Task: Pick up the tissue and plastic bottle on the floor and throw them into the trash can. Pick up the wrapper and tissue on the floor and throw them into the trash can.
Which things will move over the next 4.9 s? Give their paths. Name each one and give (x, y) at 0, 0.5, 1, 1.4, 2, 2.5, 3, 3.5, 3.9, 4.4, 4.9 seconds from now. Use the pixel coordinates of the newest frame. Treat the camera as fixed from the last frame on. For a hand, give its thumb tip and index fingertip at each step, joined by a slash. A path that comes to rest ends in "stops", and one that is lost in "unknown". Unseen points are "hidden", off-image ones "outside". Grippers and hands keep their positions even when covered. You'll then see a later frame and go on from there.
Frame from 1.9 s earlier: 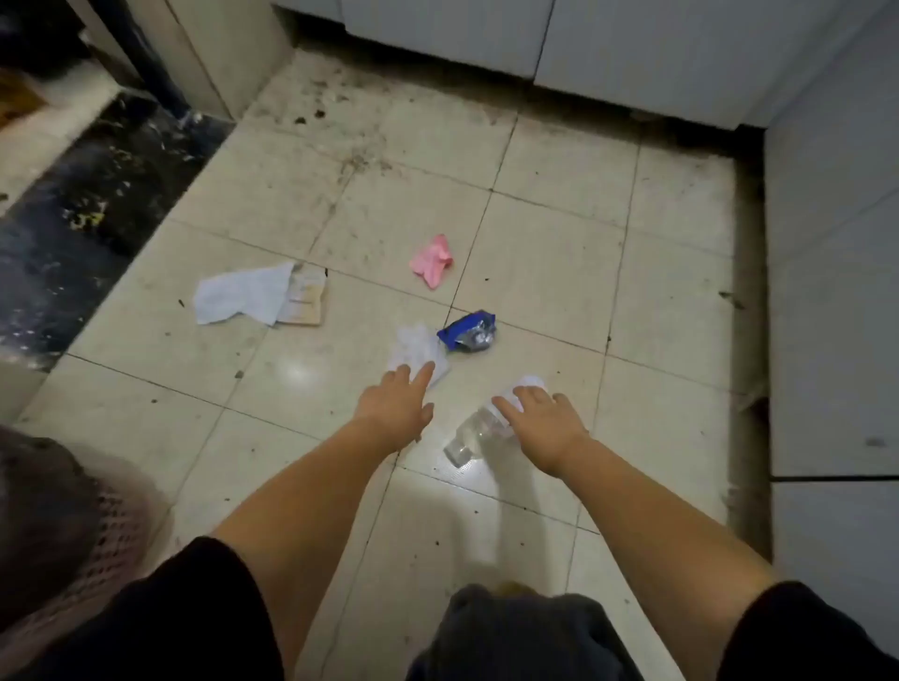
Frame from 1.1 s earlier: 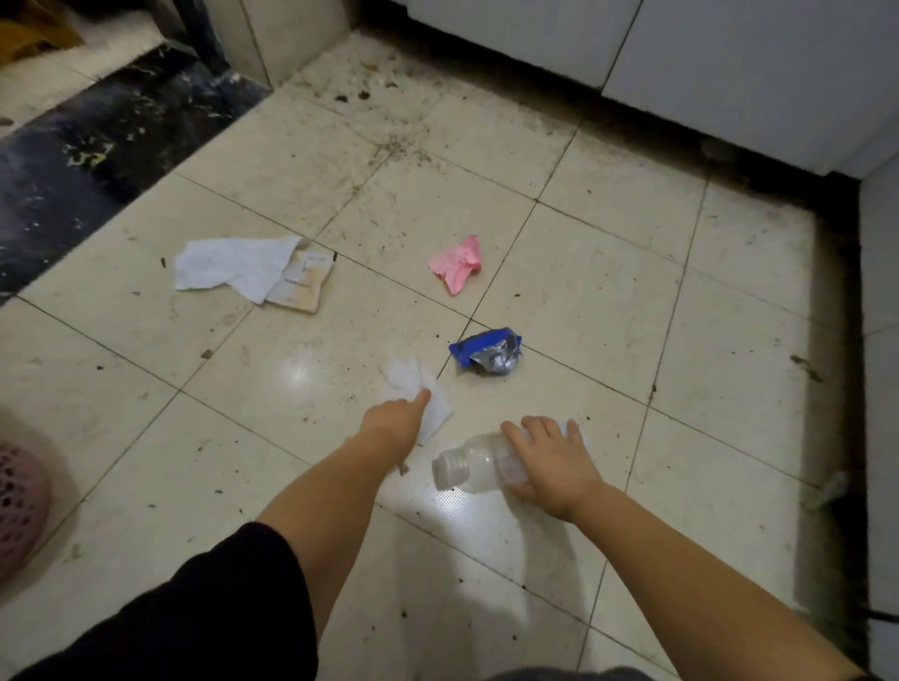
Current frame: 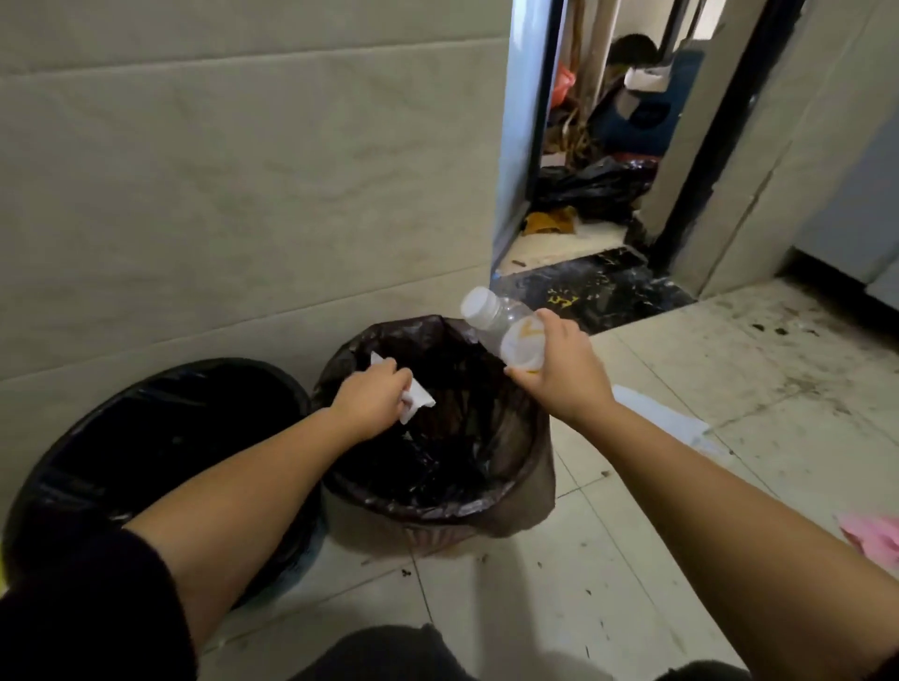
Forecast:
small white tissue: (407, 393) (426, 446) stops
clear bottle with white cap: (513, 329) (305, 273) (203, 510) (218, 522) stops
white and tan wrapper: (710, 462) (710, 462) (710, 462) (710, 462) (710, 462) (710, 462) (703, 474) (735, 437) (527, 293) (415, 454) (419, 466)
blue foil wrapper: outside outside outside outside outside outside (847, 625) (814, 491) (602, 304) (443, 449) (451, 468)
left hand: (403, 393)/(399, 385) (302, 419)/(303, 396) (136, 576)/(109, 612) (141, 573)/(111, 604) (605, 324)/(599, 315) (781, 533)/(776, 509) (694, 500)/(694, 484) (687, 448)/(693, 449) (476, 326)/(485, 326) (402, 463)/(403, 450) (509, 333)/(503, 330)
right hand: (506, 368)/(541, 311) (313, 312)/(343, 248) (224, 536)/(239, 484) (211, 498)/(219, 460) (632, 314)/(621, 308) outside/(896, 581) (866, 638)/(848, 609) (833, 510)/(818, 491) (603, 320)/(595, 298) (455, 458)/(453, 424) (513, 341)/(509, 330)

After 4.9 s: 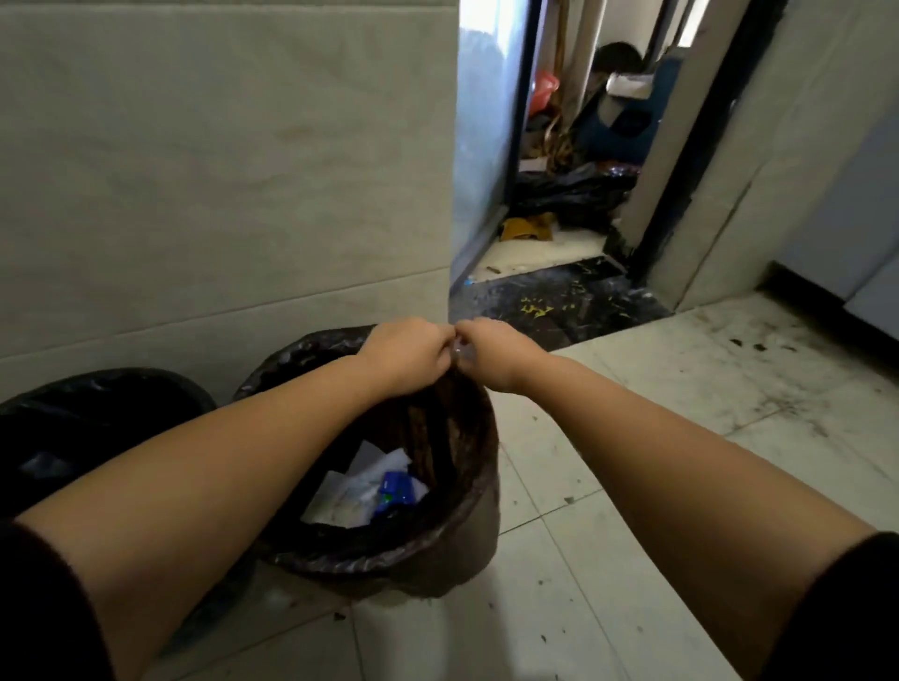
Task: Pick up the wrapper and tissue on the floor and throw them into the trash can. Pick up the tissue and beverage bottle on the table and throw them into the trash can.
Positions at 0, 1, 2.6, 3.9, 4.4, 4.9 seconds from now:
large white tissue: (617, 439) (614, 438) (351, 458) (335, 471) stops
crumpled pink wrapper: hidden (844, 558) (396, 486) (416, 484) stops
left hand: (450, 347)/(445, 344) (635, 477)/(642, 458) (343, 519)/(336, 520) unknown
right hand: (455, 357)/(454, 344) (830, 577)/(828, 563) (406, 507)/(396, 489) unknown

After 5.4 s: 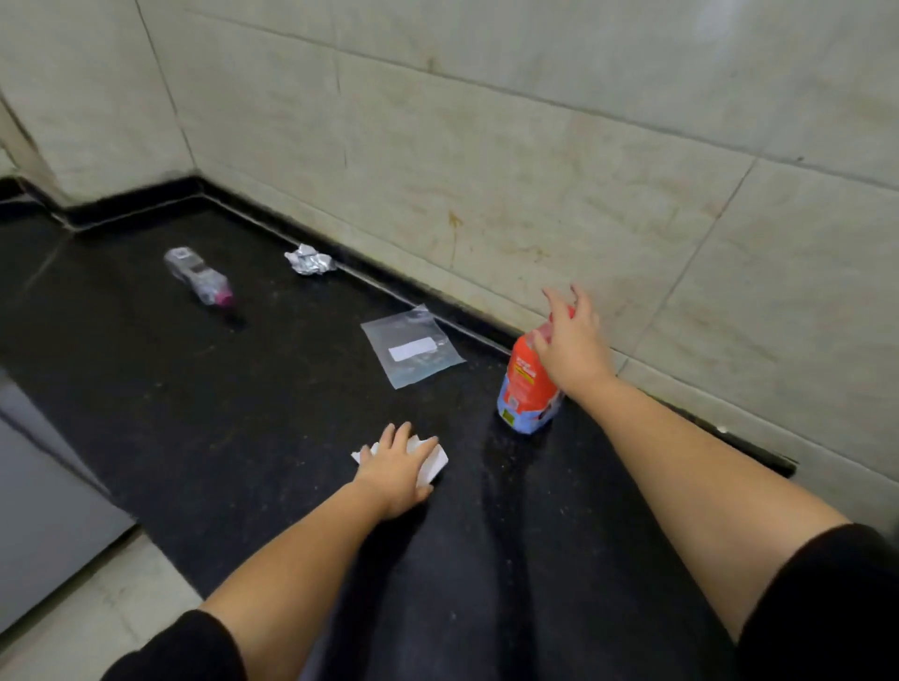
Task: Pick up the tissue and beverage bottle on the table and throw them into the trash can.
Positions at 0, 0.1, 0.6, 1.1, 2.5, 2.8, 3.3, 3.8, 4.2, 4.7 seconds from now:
folded white tissue: (410, 459) (408, 461) (388, 482) outside outside outside stops
red-labeled beverage bottle: (532, 379) (532, 379) (504, 401) (265, 605) outside outside hidden hidden hidden hidden
left hand: (428, 485)/(432, 435) (424, 485)/(427, 445) (371, 484)/(380, 469) outside outside unknown
right hand: (538, 334)/(546, 294) (534, 336)/(542, 305) (509, 337)/(505, 330) (229, 515)/(217, 489) outside unknown

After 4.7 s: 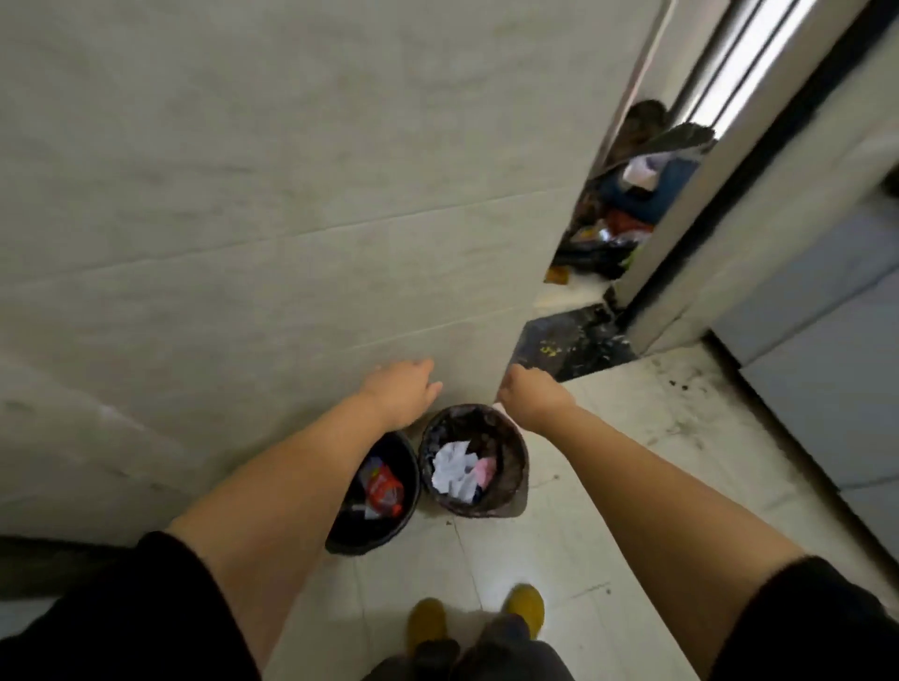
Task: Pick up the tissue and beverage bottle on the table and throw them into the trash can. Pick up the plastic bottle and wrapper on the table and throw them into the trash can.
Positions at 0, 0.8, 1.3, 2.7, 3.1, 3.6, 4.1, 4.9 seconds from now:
left hand: (436, 382)/(423, 371) outside outside unknown
right hand: (505, 388)/(511, 383) outside unknown

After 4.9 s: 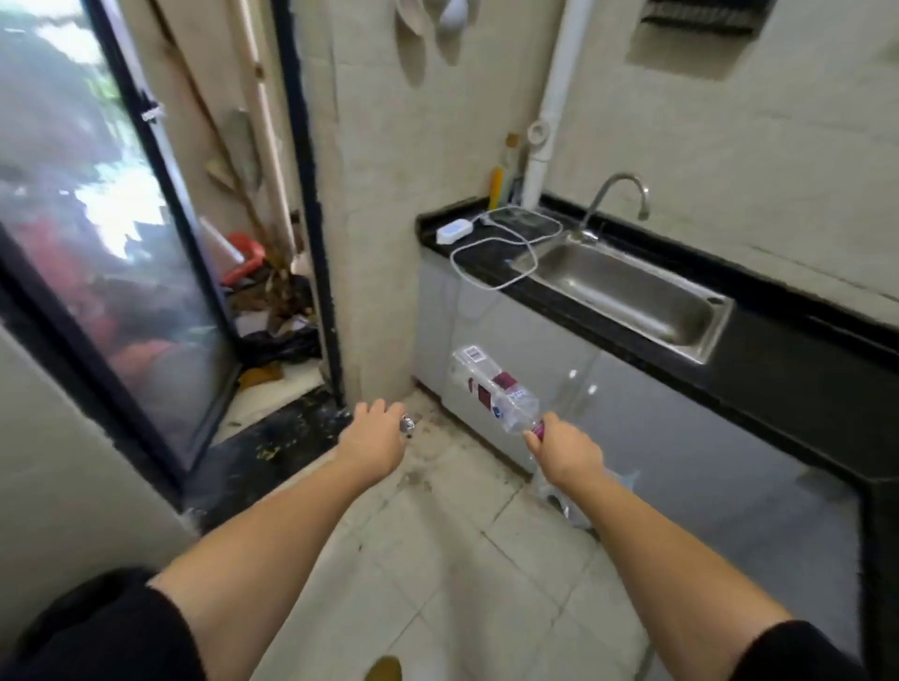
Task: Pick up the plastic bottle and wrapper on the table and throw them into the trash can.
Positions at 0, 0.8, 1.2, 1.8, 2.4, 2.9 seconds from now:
crumpled silver foil wrapper: (406, 424) outside outside outside outside (28, 654)
clear plastic bag: (576, 500) hidden hidden outside outside (78, 652)
clear bottle with pink cap: (496, 390) outside outside outside outside outside
left hand: (396, 429)/(397, 414) outside outside outside outside (91, 660)/(92, 656)
right hand: (525, 429)/(542, 435) outside outside outside outside (128, 632)/(136, 628)

